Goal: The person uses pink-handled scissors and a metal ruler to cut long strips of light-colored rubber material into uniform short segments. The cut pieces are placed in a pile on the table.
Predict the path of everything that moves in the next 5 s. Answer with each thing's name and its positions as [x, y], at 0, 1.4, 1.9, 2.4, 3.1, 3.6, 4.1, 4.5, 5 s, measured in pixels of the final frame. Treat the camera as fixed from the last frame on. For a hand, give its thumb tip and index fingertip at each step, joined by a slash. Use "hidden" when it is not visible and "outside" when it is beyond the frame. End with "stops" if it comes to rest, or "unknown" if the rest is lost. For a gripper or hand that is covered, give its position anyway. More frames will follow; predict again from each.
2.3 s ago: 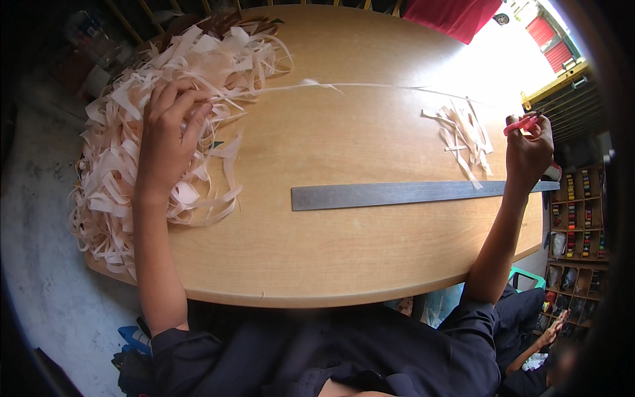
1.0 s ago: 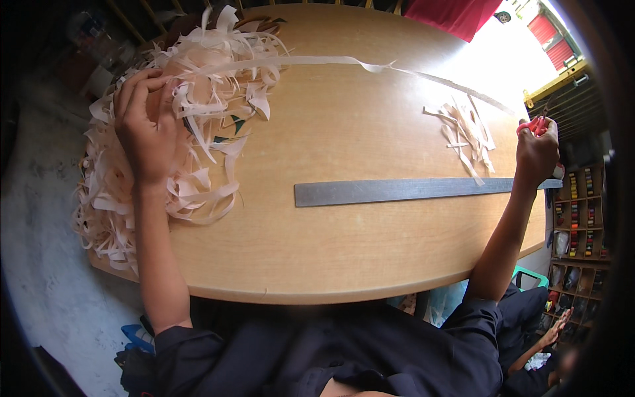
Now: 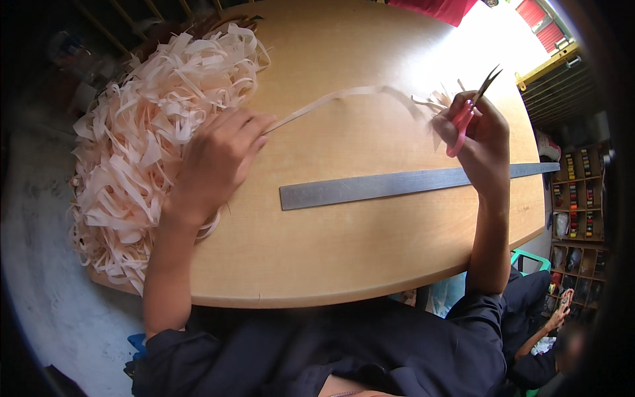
pink-handled scissors: [467, 110] [400, 149] [387, 153] [415, 126] [400, 131] [397, 136] [402, 140] [391, 141] [389, 141]
long pale rubber strip: [339, 94] [333, 178] [316, 197] [308, 197] [294, 192] [301, 184] [293, 190] [291, 194] [309, 195]
left hand: [261, 142]/[267, 124] [271, 212]/[275, 194] [244, 209]/[244, 203] [245, 196]/[252, 183] [331, 233]/[346, 198] [347, 248]/[362, 196] [344, 238]/[363, 189] stops
right hand: [439, 122]/[448, 112] [386, 178]/[392, 163] [375, 178]/[384, 166] [387, 152]/[401, 138] [382, 153]/[396, 141] [390, 156]/[396, 145] [401, 154]/[406, 137] [391, 166]/[400, 139] [388, 169]/[399, 140]

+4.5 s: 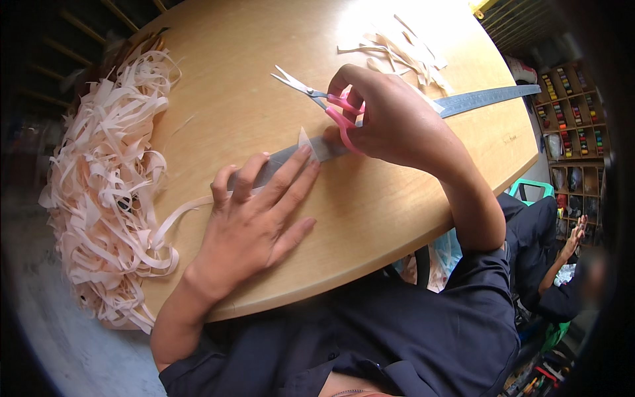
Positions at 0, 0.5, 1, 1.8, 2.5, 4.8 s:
pink-handled scissors: [326, 103] [323, 104] [320, 106] [316, 122] [328, 122] [297, 232]
long pale rubber strip: [233, 195] [252, 190] [253, 189] [251, 190] [254, 189] [235, 190]
left hand: [303, 222]/[311, 168] [301, 222]/[310, 168] [303, 223]/[309, 168] [299, 224]/[301, 176] [211, 206]/[204, 201] [230, 209]/[226, 195]
right hand: [334, 131]/[337, 97] [331, 135]/[335, 98] [334, 132]/[333, 103] [322, 144]/[327, 117] [328, 145]/[336, 119] [295, 286]/[320, 256]

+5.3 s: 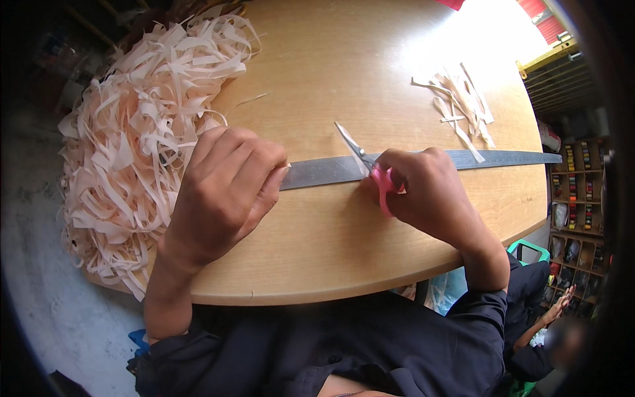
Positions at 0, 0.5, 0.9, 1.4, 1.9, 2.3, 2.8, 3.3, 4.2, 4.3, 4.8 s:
pink-handled scissors: [372, 169] [484, 88] [358, 173] [394, 136] [384, 144] [405, 126] [386, 137] [387, 136] [388, 142] [389, 142] [379, 166]
long pale rubber strip: [288, 166] [300, 179] [328, 194] [323, 167] [313, 177] [320, 173] [318, 177] [318, 176] [316, 175] [316, 175] [307, 167]
short rubber piece with triangular end: [363, 169] [459, 103] hidden hidden hidden hidden hidden hidden hidden hidden hidden
left hand: [278, 171]/[277, 159] [292, 182]/[293, 174] [323, 200]/[322, 183] [273, 180]/[269, 172] [241, 165]/[229, 148] [335, 226]/[356, 180] [340, 226]/[356, 181] unknown
right hand: [369, 181]/[384, 172] [460, 89]/[469, 97] [334, 201]/[341, 197] [375, 159]/[375, 167] [372, 166]/[385, 173] [384, 147]/[395, 148] [378, 159]/[392, 155] [379, 159]/[393, 153] [381, 156]/[391, 157] [381, 159]/[391, 156] [346, 210]/[370, 202]

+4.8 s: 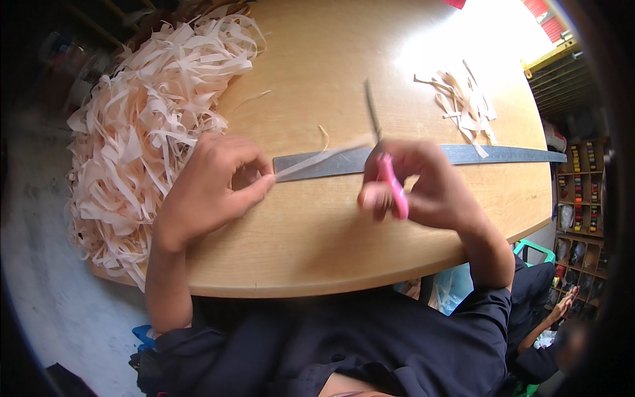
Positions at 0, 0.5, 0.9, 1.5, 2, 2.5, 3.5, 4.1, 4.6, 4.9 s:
pink-handled scissors: [383, 159] [352, 242] [348, 237] [384, 149] [470, 88] [388, 152] [469, 107] [516, 107] [486, 104] [381, 149]
long pale rubber strip: [313, 161] [317, 173] [320, 181] [275, 157] [258, 180] [320, 164] [326, 109] [330, 70] [301, 111] hidden
short narrow rubber piece: hidden hidden hidden [339, 163] [453, 97] hidden hidden hidden hidden hidden
left hand: [268, 179]/[260, 176] [288, 197]/[284, 192] [299, 198]/[293, 192] [273, 158]/[266, 156] [273, 145]/[279, 140] [312, 171]/[318, 142] [233, 131]/[229, 123] [191, 102]/[187, 95] [278, 90]/[273, 81] [333, 151]/[333, 136]
right hand: [351, 201]/[375, 195] [344, 300]/[379, 260] [339, 294]/[372, 260] [366, 169]/[379, 156] [456, 91]/[455, 99] [360, 177]/[361, 159] [427, 108]/[424, 112] [493, 84]/[484, 86] [443, 99]/[432, 84] [342, 164]/[340, 166]

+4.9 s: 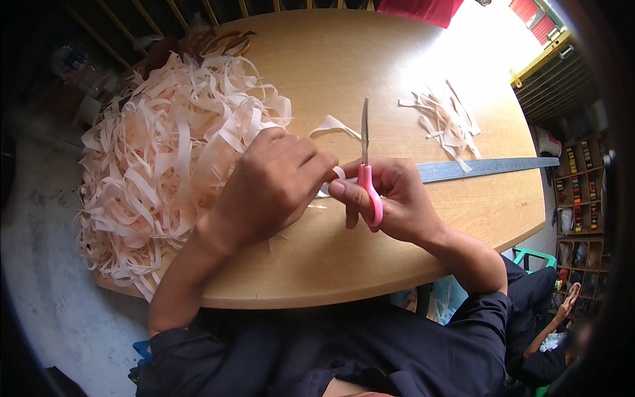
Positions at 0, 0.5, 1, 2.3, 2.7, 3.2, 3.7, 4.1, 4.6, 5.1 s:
pink-handled scissors: [365, 171] [450, 116] [499, 109] [435, 150] [477, 122] [474, 122] [441, 142] [394, 153] [409, 131] [404, 147]
long pale rubber strip: [337, 174] [324, 121] [348, 85] [334, 111] [358, 118] [340, 80] [309, 148] [304, 165] [286, 157] [275, 150]
left hand: [324, 174]/[324, 162] [268, 138]/[268, 125] [225, 119]/[222, 106] [300, 141]/[305, 104] [336, 137]/[340, 90] [273, 77]/[271, 78] [118, 151]/[116, 152] [102, 175]/[98, 167] [339, 198]/[352, 171] [312, 205]/[322, 174]
right hand: [331, 185]/[330, 187] [418, 114]/[412, 130] [487, 95]/[476, 86] [401, 177]/[414, 184] [441, 133]/[445, 148] [448, 131]/[445, 146] [414, 165]/[423, 175] [370, 175]/[380, 182] [391, 147]/[398, 144] [392, 165]/[408, 160]

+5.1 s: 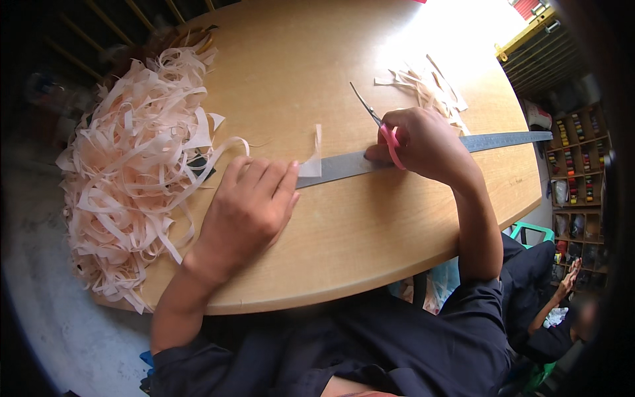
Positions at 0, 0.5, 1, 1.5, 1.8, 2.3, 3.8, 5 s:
pink-handled scissors: [384, 129] [384, 136] [390, 141] [389, 143] [380, 140] [371, 155] [372, 157] [339, 249]
long pale rubber strip: [243, 147] [251, 155] [258, 165] [256, 166] [254, 168] [254, 169] [300, 199] [305, 182]
left hand: [289, 200]/[295, 167] [308, 214]/[326, 182] [317, 228]/[341, 195] [317, 230]/[341, 198] [318, 229]/[340, 198] [319, 230]/[341, 199] [246, 209]/[240, 205] [287, 212]/[280, 209]
right hand: [372, 149]/[390, 143] [376, 157]/[396, 149] [382, 166]/[405, 154] [378, 168]/[402, 153] [367, 165]/[389, 152] [359, 174]/[381, 163] [361, 180]/[383, 173] [330, 300]/[367, 259]

